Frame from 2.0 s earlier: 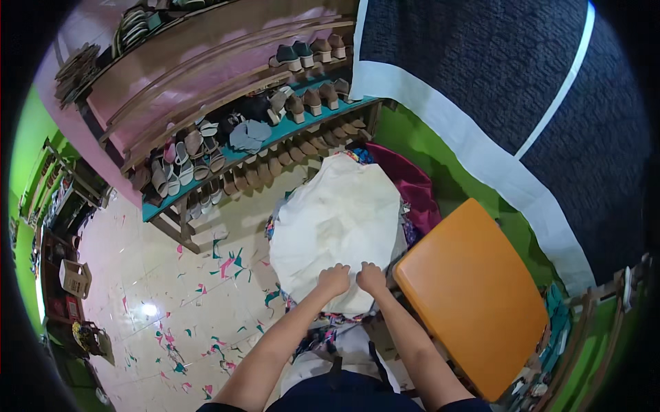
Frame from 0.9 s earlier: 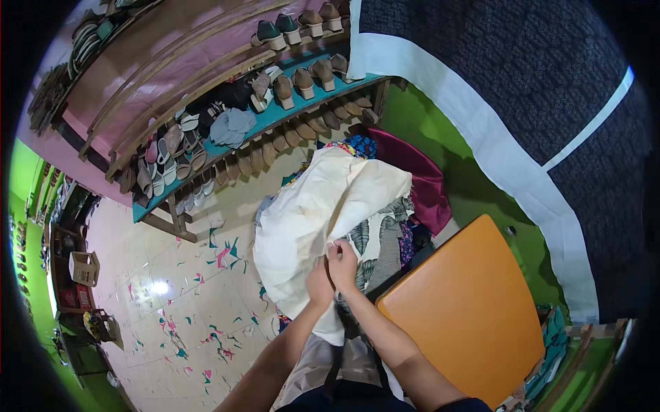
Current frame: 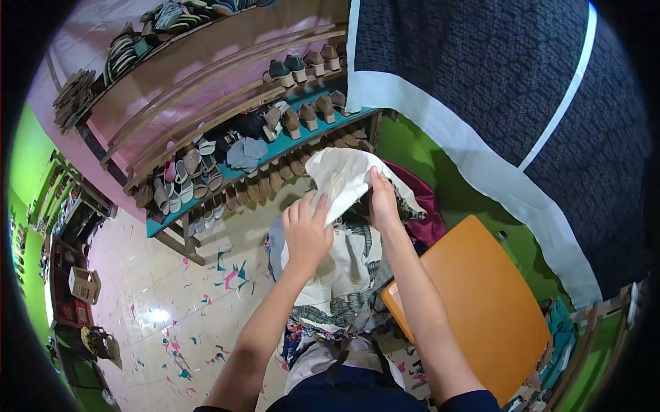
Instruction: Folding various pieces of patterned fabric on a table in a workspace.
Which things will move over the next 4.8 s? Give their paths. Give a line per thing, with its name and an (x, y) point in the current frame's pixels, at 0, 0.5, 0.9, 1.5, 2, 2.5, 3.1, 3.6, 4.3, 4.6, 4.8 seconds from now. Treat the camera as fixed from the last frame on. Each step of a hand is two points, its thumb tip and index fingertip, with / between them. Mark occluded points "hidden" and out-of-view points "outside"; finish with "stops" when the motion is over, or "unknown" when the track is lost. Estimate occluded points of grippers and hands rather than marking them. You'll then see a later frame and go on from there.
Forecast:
cream fabric with green leaf print: (345, 201) (347, 253) (353, 277) (335, 319) (328, 330) (340, 352) outside outside (504, 352) (497, 327) (480, 326)
left hand: (326, 225)/(324, 199) (340, 249)/(334, 222) (344, 303)/(369, 296) (345, 381)/(347, 379) (336, 377)/(340, 365) (362, 405)/(367, 402) outside (428, 409)/(435, 398) (520, 301)/(515, 288) (504, 272)/(495, 262) (479, 267)/(472, 260)
right hand: (373, 169)/(360, 169) (403, 242)/(390, 235) (372, 315)/(362, 312) (386, 363)/(369, 362) (349, 368)/(348, 365) (378, 398)/(379, 386) outside/(416, 411) outside (571, 310)/(574, 305) (548, 281)/(553, 273) (517, 316)/(528, 314)

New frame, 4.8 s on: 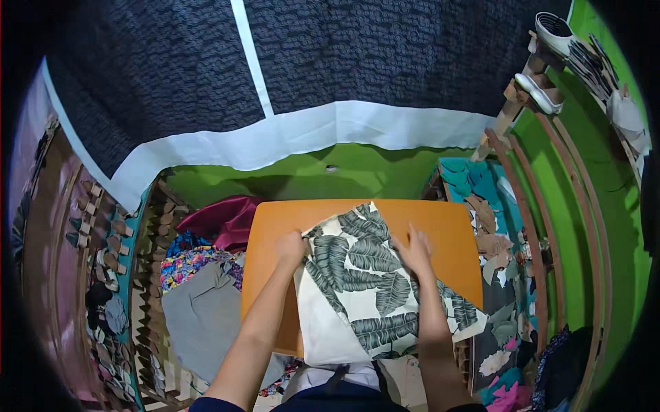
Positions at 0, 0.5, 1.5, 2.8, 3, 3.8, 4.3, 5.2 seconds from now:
cream fabric with green leaf print: (363, 285) (369, 278) (369, 258) (369, 316) (350, 306) (353, 276) (362, 284) (376, 351)
left hand: (308, 240)/(298, 240) (352, 329)/(354, 319) (363, 332)/(372, 320) (309, 365)/(313, 359) (284, 352)/(284, 343) (292, 287)/(291, 287) (282, 296)/(287, 299) (309, 366)/(302, 357)
right hand: (394, 242)/(407, 226) (418, 255)/(418, 251) (393, 316)/(404, 306) (346, 386)/(343, 379) (370, 353)/(371, 346) (406, 301)/(401, 303) (440, 298)/(429, 295) (443, 347)/(443, 346)

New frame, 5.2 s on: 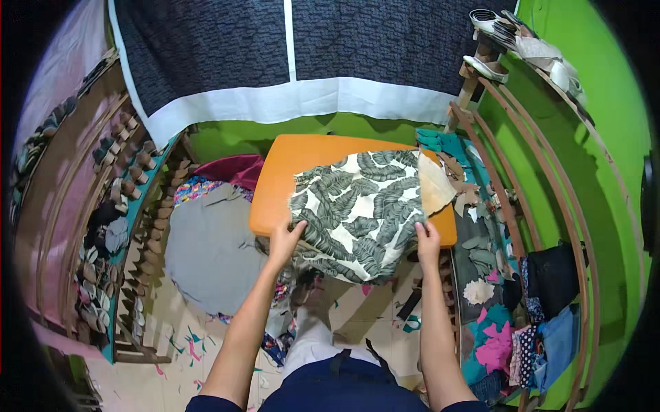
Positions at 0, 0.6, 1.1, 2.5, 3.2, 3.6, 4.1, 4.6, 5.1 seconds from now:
cream fabric with green leaf print: (361, 214) (363, 293) (345, 353) (365, 264) (360, 263) (364, 236) (359, 193) (365, 176) (360, 186)
left hand: (304, 222)/(299, 221) (268, 302)/(272, 297) (241, 326)/(236, 314) (324, 246)/(317, 248) (275, 222)/(277, 223) (273, 197)/(275, 202) (291, 146)/(290, 148) (305, 115)/(304, 120) (310, 137)/(304, 136)
right hand: (418, 224)/(419, 226) (445, 298)/(445, 288) (462, 322)/(468, 306) (397, 250)/(400, 251) (458, 215)/(459, 225) (463, 179)/(464, 188) (435, 156)/(437, 159) (433, 134)/(434, 136) (415, 148)/(419, 146)

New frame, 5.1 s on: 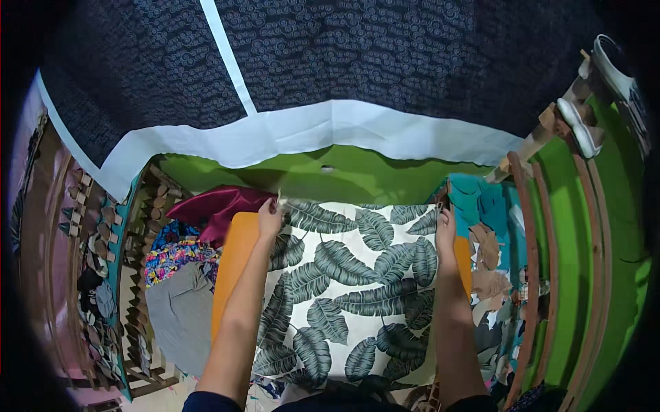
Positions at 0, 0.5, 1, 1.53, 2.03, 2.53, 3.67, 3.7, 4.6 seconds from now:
cream fabric with green leaf print: (351, 288) (349, 300) (349, 304) (353, 314) (359, 310) (357, 311) (373, 308) (373, 307) (354, 307)
left hand: (282, 206)/(274, 199) (322, 313)/(320, 294) (273, 316)/(260, 305) (260, 320)/(257, 323) (269, 346)/(268, 346) (280, 356)/(274, 352) (320, 348)/(321, 347) (319, 346)/(319, 346) (272, 299)/(274, 294)
right hand: (441, 218)/(447, 211) (366, 309)/(371, 293) (429, 326)/(440, 321) (445, 324)/(444, 325) (436, 355)/(433, 351) (437, 362)/(435, 353) (438, 326)/(440, 323) (437, 325)/(439, 322) (354, 314)/(353, 308)

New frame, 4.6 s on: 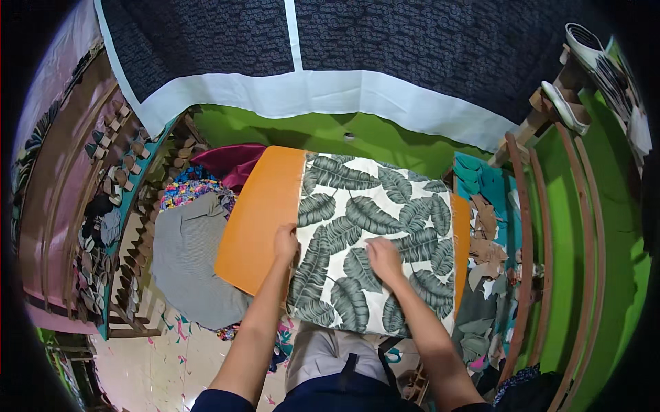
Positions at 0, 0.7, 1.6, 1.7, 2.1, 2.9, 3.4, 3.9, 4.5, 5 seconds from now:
cream fabric with green leaf print: (371, 244) (374, 234) (374, 245) (378, 247) (379, 247) (375, 285) (334, 335) (343, 317) (369, 258) (375, 248)
left hand: (296, 230)/(297, 227) (307, 245)/(303, 248) (307, 251)/(301, 252) (307, 248)/(302, 250) (296, 239)/(294, 240) (262, 247)/(261, 240) (211, 280)/(216, 278) (232, 235)/(237, 236) (299, 174)/(294, 177) (369, 211)/(371, 195)
right hand: (372, 246)/(372, 242) (309, 214)/(317, 218) (450, 263)/(463, 259) (448, 262)/(458, 257) (451, 248)/(449, 245) (481, 260)/(481, 261) (480, 331)/(476, 322) (488, 281)/(483, 276) (462, 205)/(462, 209) (374, 212)/(376, 197)

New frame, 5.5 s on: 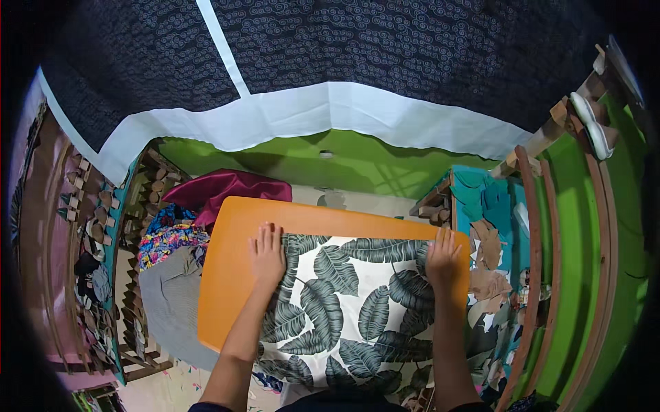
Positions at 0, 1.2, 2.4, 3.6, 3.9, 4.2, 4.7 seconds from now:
cream fabric with green leaf print: (351, 309) (352, 314) (353, 292) (344, 314) (350, 310) (355, 304) (369, 316)
left hand: (284, 249)/(281, 228) (281, 310)/(265, 303) (238, 293)/(241, 280) (284, 323)/(276, 307) (326, 304)/(326, 284) (345, 291)/(346, 272) (345, 301)/(334, 291)
right hand: (431, 247)/(439, 231) (433, 314)/(443, 307) (461, 313)/(466, 301) (416, 329)/(432, 318) (404, 322)/(414, 307) (412, 308)/(416, 294) (416, 311)/(439, 307)

